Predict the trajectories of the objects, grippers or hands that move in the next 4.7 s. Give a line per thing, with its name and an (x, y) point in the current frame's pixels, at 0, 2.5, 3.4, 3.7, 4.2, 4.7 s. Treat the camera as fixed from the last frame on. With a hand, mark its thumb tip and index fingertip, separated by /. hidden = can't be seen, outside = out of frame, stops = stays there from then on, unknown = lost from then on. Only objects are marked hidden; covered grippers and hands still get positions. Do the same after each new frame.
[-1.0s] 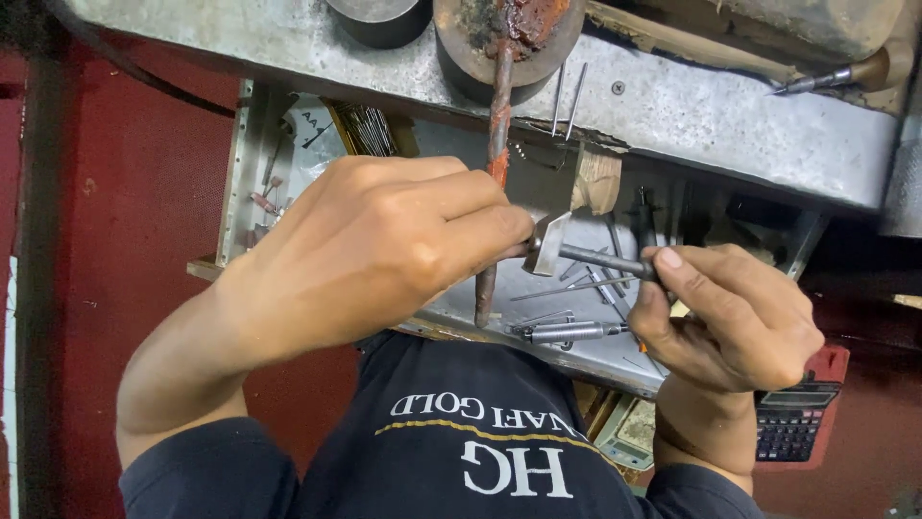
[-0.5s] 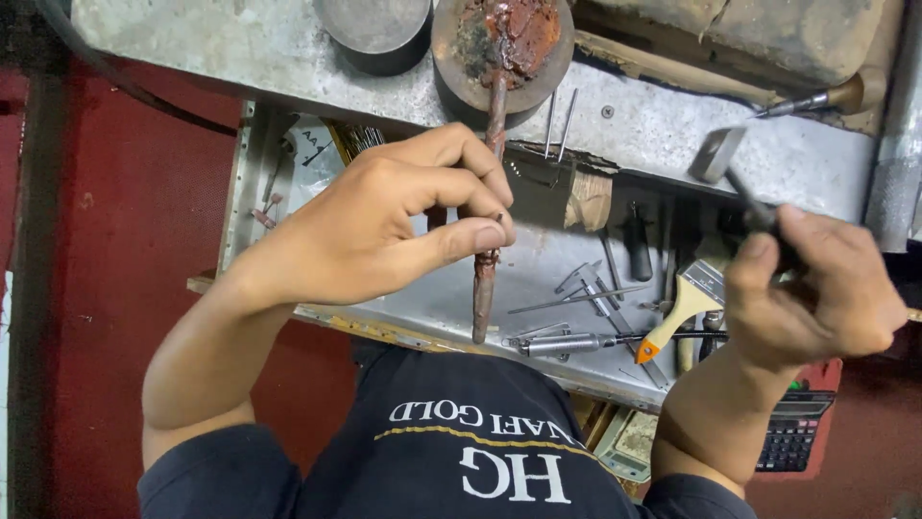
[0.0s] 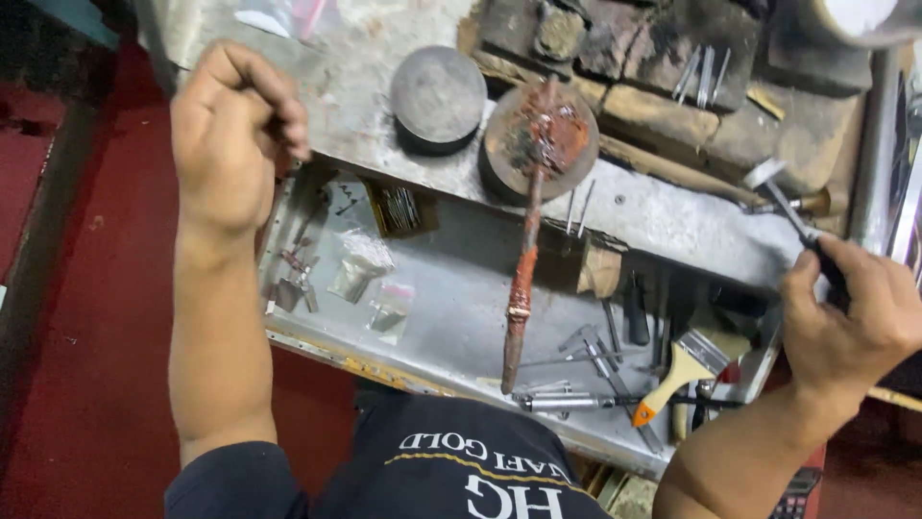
small steel hammer with dark handle: (801, 228) (797, 209) (815, 231) stops
small clear zip bag: (390, 308) (390, 308) (390, 308) (390, 308) (390, 289) (383, 291)
left hand: (270, 114)/(274, 96) (351, 101)/(329, 121) (371, 330)/(337, 316) (361, 324)/(342, 318) (369, 303)/(354, 301) (366, 304)/(354, 301)
right hand: (821, 250)/(824, 243) (792, 216)/(783, 204) (753, 340)/(720, 351) (435, 323)/(442, 306) (419, 301)/(422, 294) (409, 306)/(409, 299)

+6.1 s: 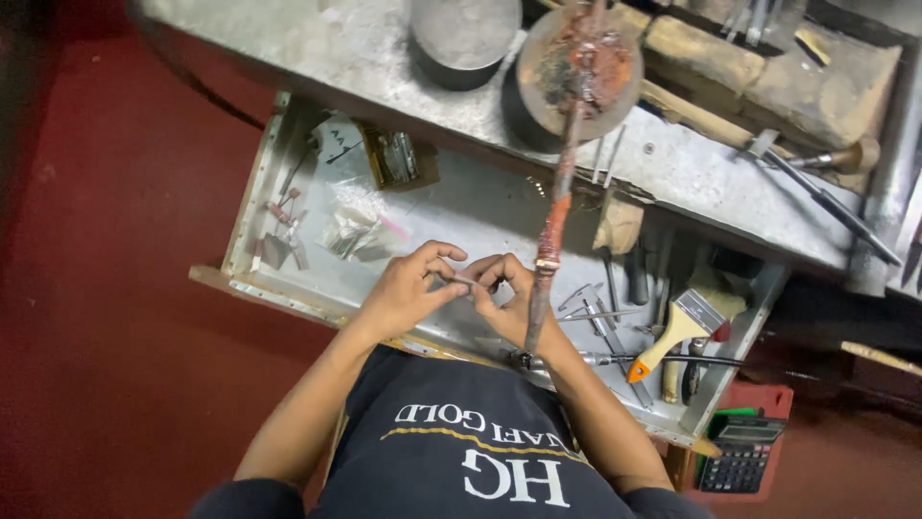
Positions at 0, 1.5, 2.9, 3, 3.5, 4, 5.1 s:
small clear zip bag: (464, 277) (500, 293) (492, 276) (493, 270) (494, 286) (499, 304) (506, 304)
left hand: (462, 290)/(463, 254) (496, 295)/(500, 304) (481, 257)/(490, 247) (479, 254)/(489, 246) (484, 271)/(493, 249) (507, 322)/(516, 294) (516, 317)/(521, 301)
right hand: (468, 286)/(482, 286) (505, 287)/(527, 303) (501, 290)/(497, 292) (503, 291)/(500, 291) (507, 297)/(517, 311) (509, 305)/(511, 301) (528, 310)/(530, 318)

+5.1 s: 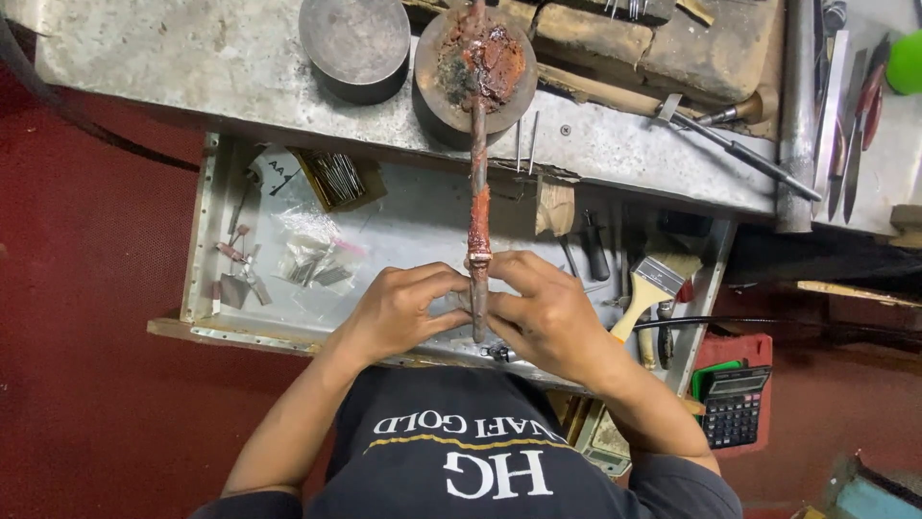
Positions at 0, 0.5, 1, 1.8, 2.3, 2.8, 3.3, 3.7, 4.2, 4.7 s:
small clear zip bag: (460, 301) (460, 300) (456, 290) (414, 277) (413, 275) (411, 274) (411, 271) (448, 286) stops
left hand: (474, 312)/(474, 296) (473, 311)/(475, 294) (470, 302)/(471, 280) (432, 297)/(426, 265) (430, 294)/(425, 260) (429, 294)/(422, 260) (428, 291)/(419, 255) (461, 302)/(462, 278) (467, 304)/(469, 283) (463, 298)/(464, 277)
right hand: (480, 303)/(483, 310) (483, 300)/(482, 306) (547, 227)/(527, 236) (399, 53)/(362, 46) (386, 52)/(359, 48) (367, 35)/(364, 24) (589, 234)/(575, 214) (476, 288)/(469, 296) (474, 288)/(475, 294) (464, 288)/(464, 288)

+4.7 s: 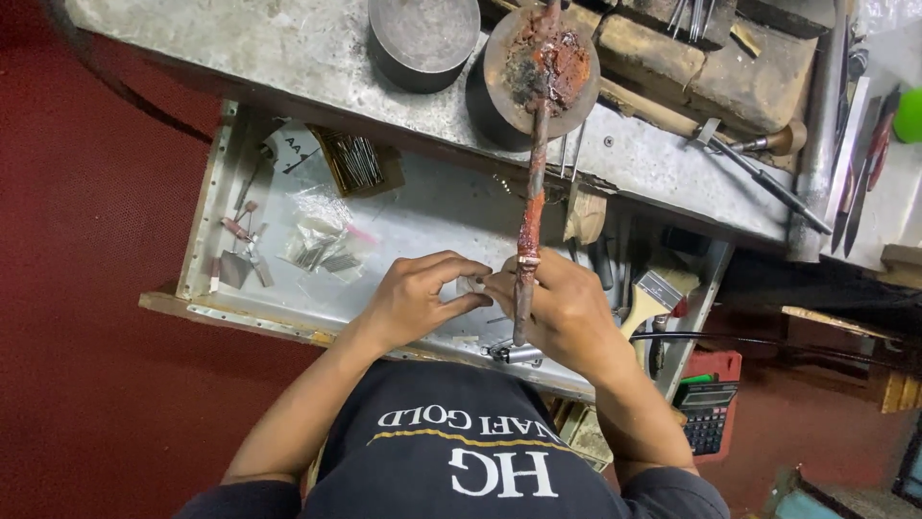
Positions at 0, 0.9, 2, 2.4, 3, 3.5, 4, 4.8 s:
small steel hammer with dark handle: (766, 180) (766, 180) (766, 180) (754, 170) stops
small clear zip bag: (473, 285) (434, 259) (386, 212) hidden hidden hidden hidden hidden
left hand: (483, 296)/(487, 275) (416, 293)/(430, 216) (372, 219)/(371, 204) outside outside (439, 28)/(441, 5) (445, 33)/(449, 5) (443, 23)/outside
right hand: (492, 287)/(492, 287) (447, 269)/(442, 254) (699, 230)/(696, 233) (751, 175)/(765, 161) (748, 176)/(759, 159) stops

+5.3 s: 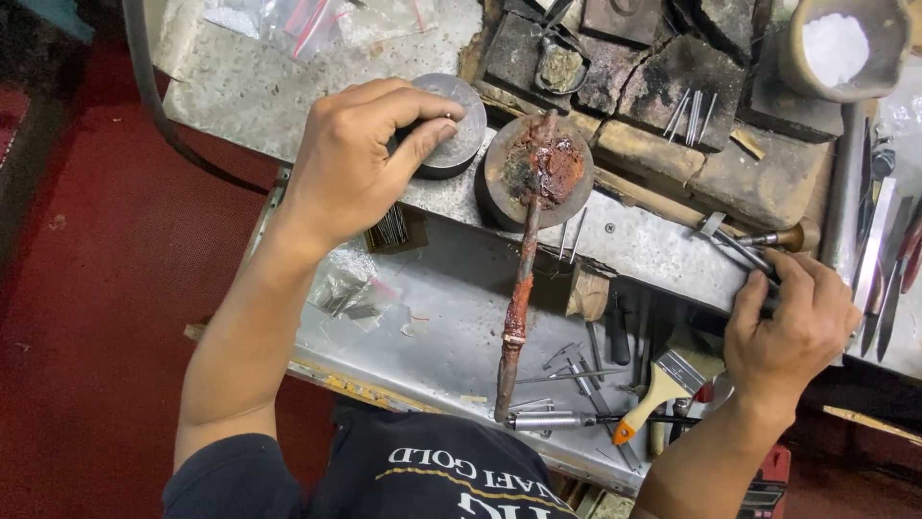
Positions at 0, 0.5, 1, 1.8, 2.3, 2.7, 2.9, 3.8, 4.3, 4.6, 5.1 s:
small steel hammer with dark handle: (766, 270) (784, 277) (786, 343) (771, 340) (762, 338) (722, 349) (691, 358) (634, 372) (629, 374) (637, 377) (611, 358)
small thin metal punch: (447, 115) (522, 308) (551, 348) (556, 346) (556, 347) (558, 349) (560, 347) (561, 355) (561, 352) (562, 349) (546, 329)
left hand: (452, 130)/(458, 112) (529, 322)/(534, 309) (553, 355)/(546, 342) (548, 343)/(525, 342) (547, 339)/(520, 344) (550, 338)/(517, 343) (550, 338)/(519, 341) (514, 312)/(518, 343) (525, 309)/(514, 340) (533, 328)/(521, 344) (543, 343)/(540, 328)
right hand: (762, 268)/(771, 256) (780, 274)/(784, 262) (782, 346)/(792, 321) (766, 339)/(775, 319) (758, 338)/(768, 321) (717, 348)/(727, 327) (683, 357)/(692, 333) (624, 375)/(633, 351) (618, 376)/(629, 354) (620, 371)/(632, 352) (594, 366)/(598, 343)

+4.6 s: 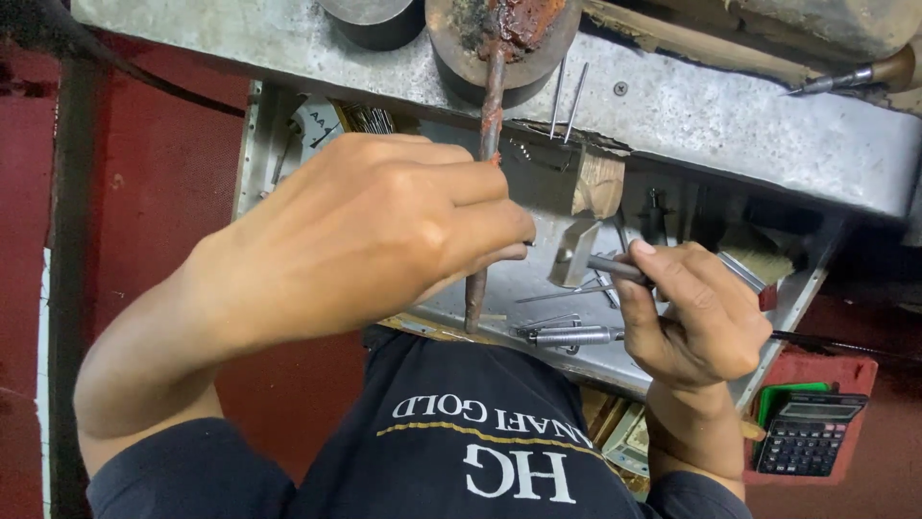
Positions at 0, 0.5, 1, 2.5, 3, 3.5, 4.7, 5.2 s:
small steel hammer with dark handle: (643, 275) (622, 255) (619, 252) (625, 263) (659, 254) (737, 212) (802, 116) (818, 116)
small thin metal punch: (529, 244) (497, 217) (467, 236) (531, 243) (509, 211) (404, 103) (417, 50) (421, 49)
left hand: (491, 220)/(475, 240) (490, 234)/(492, 218) (462, 236)/(467, 229) (481, 212)/(479, 237) (503, 223)/(509, 222) (390, 114)/(411, 83) (398, 61)/(401, 49) (398, 69)/(403, 48)
right hand: (623, 271)/(640, 247) (596, 269)/(604, 241) (592, 264)/(594, 244) (602, 268)/(612, 241) (631, 250)/(641, 228) (718, 211)/(728, 192) (791, 135)/(797, 125) (549, 254)/(534, 235)

